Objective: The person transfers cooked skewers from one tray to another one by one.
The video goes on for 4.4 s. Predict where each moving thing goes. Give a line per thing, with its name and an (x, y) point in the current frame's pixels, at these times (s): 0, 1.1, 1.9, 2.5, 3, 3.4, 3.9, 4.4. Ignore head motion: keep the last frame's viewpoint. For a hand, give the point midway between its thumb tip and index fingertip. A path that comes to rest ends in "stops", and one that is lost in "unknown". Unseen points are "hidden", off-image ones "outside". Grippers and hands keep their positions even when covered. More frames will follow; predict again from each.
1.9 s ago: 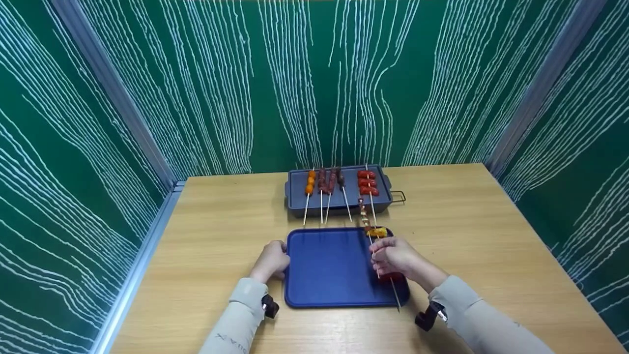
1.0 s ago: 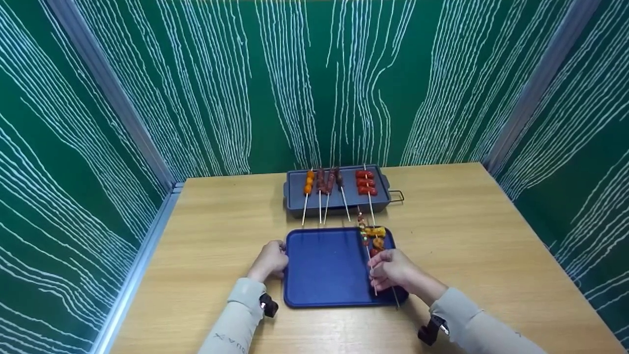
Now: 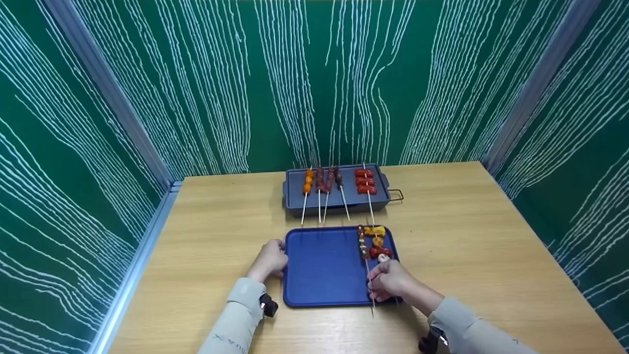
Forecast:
right hand: (381, 282) (379, 285) (382, 287) (388, 272) (392, 249) (393, 235) (393, 218) (390, 203)

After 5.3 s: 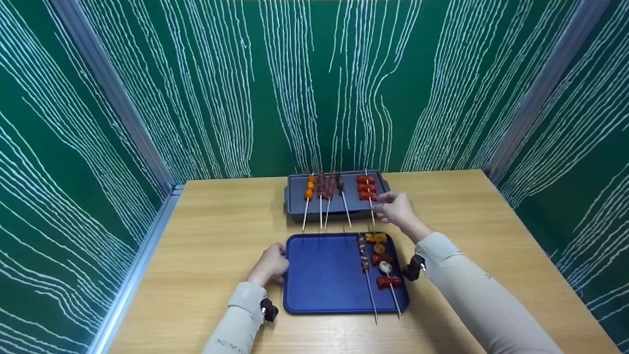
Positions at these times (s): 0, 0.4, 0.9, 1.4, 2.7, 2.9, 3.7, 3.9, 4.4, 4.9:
right hand: (387, 203) (387, 205) (384, 211) (383, 213) (382, 215) (384, 214) (386, 211) stops

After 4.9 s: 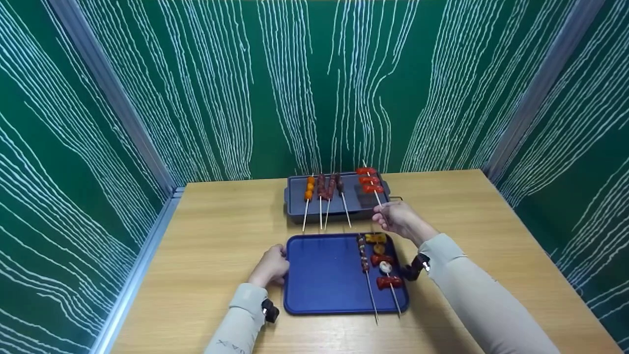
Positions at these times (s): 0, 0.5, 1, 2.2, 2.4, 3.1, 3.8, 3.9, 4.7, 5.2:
red sausage skewer: (374, 189) (372, 191) (374, 193) (375, 204) (376, 205) (377, 211) (378, 216) (378, 218) (376, 228) (374, 235)
right hand: (389, 210) (388, 210) (389, 214) (393, 227) (393, 228) (393, 235) (393, 241) (392, 242) (391, 252) (390, 260)

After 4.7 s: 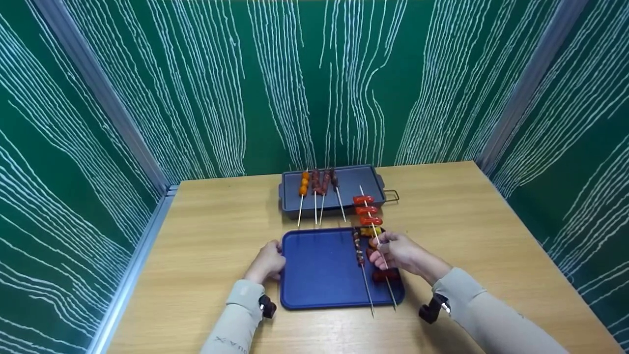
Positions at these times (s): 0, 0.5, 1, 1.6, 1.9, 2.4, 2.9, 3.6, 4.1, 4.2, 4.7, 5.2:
red sausage skewer: (371, 221) (370, 228) (368, 237) (368, 244) (362, 250) (357, 253) (351, 255) (349, 255) stops
right hand: (386, 244) (385, 252) (386, 261) (385, 269) (380, 274) (375, 278) (370, 279) (362, 279) (360, 279) (359, 280) (363, 282) (364, 285)

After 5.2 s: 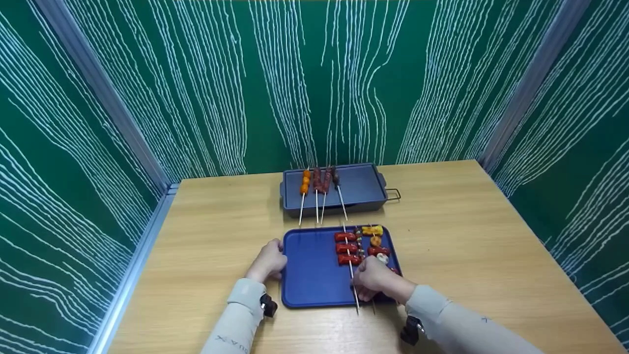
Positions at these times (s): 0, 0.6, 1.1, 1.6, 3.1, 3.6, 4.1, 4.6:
right hand: (365, 284) (368, 263) (370, 238) (366, 219) (357, 205) stops

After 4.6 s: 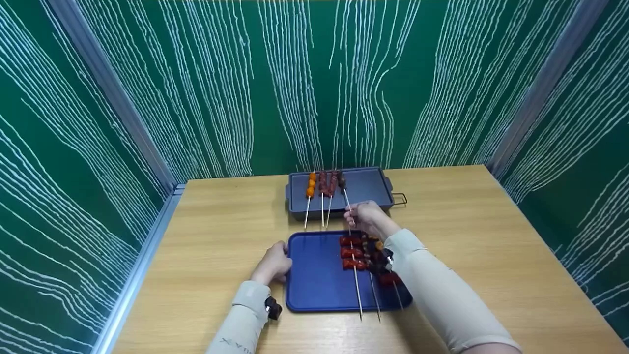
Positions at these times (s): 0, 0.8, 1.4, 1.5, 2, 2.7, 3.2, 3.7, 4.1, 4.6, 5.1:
dark brown meat skewer: (344, 189) (344, 186) (344, 185) (344, 184) (345, 184) (346, 187) (347, 190) (348, 194) (349, 197) (352, 203) (355, 207)
right hand: (359, 210) (359, 208) (359, 208) (359, 208) (360, 209) (361, 213) (362, 217) (363, 222) (364, 226) (367, 232) (368, 237)

